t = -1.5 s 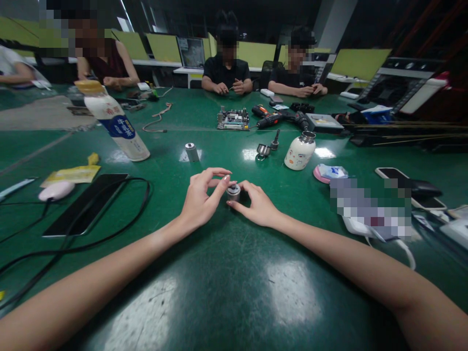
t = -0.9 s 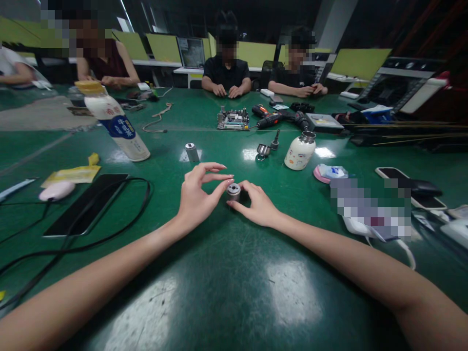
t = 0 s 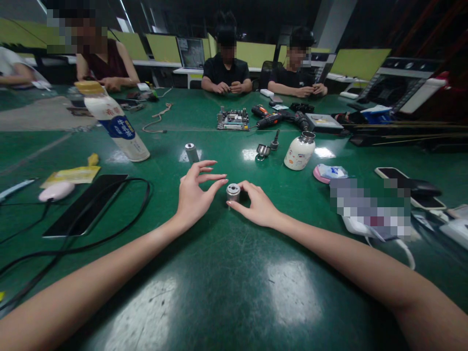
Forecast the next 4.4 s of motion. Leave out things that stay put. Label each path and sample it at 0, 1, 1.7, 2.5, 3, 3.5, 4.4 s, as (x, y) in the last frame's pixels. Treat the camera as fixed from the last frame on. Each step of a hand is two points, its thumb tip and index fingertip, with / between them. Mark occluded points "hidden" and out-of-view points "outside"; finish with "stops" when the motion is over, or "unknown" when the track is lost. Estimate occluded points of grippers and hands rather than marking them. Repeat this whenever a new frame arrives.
left hand: (227, 180)/(216, 165) (231, 180)/(229, 176) (236, 189)/(236, 178) (222, 187)/(223, 170) (225, 182)/(222, 170) (236, 187)/(234, 173) (236, 187)/(231, 174)

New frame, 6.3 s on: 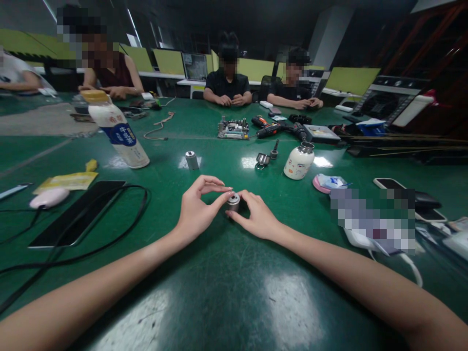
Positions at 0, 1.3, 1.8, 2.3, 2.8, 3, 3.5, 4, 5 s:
left hand: (233, 191)/(222, 184) (232, 195)/(230, 191) (232, 197)/(230, 182) (221, 190)/(214, 181) (221, 191)/(219, 185) (229, 190)/(226, 182) (231, 194)/(229, 188) (235, 196)/(230, 184) (228, 193)/(229, 186)

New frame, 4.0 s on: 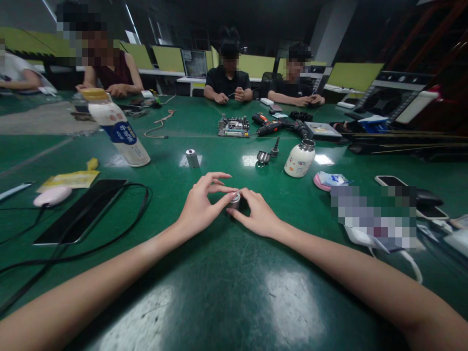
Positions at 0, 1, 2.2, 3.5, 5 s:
left hand: (235, 194)/(231, 182) (229, 191)/(229, 184) (227, 186)/(222, 178) (233, 194)/(231, 189) (223, 195)/(221, 185)

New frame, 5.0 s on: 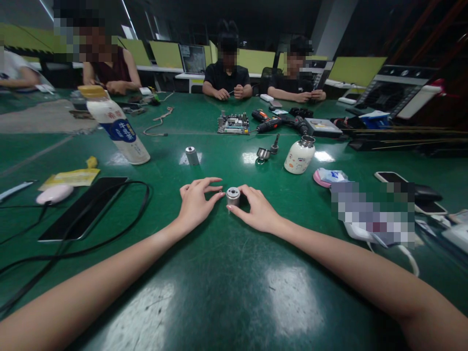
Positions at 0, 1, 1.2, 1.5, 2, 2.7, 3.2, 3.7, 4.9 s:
left hand: (223, 192)/(221, 182) (222, 182)/(219, 179) (234, 191)/(228, 173) (223, 183)/(214, 170) (223, 187)/(217, 181) (222, 185)/(224, 203) (228, 192)/(239, 201) (230, 187)/(228, 178) (233, 190)/(228, 181)

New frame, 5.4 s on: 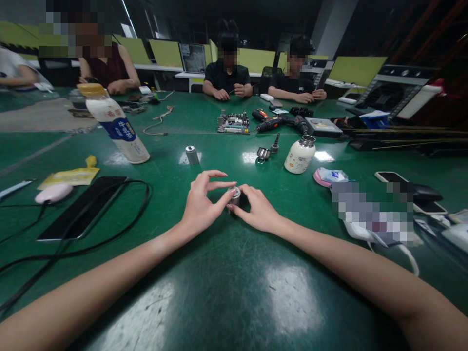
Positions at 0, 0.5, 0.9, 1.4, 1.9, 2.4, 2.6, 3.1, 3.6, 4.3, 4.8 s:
left hand: (234, 190)/(225, 176) (223, 190)/(220, 184) (224, 184)/(220, 177) (233, 186)/(229, 179) (236, 190)/(229, 176) (220, 191)/(212, 174) (221, 190)/(212, 173) (232, 189)/(225, 175) (233, 190)/(228, 181) (234, 190)/(227, 180) (217, 188)/(210, 180)

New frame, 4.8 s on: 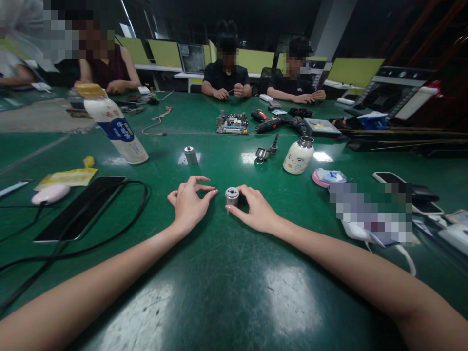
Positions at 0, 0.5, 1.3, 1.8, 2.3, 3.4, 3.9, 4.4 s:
left hand: (216, 189)/(209, 180) (228, 184)/(224, 171) (235, 192)/(228, 177) (219, 191)/(217, 182) (230, 189)/(227, 183) (233, 189)/(227, 178) (234, 192)/(227, 177) (223, 190)/(216, 181)

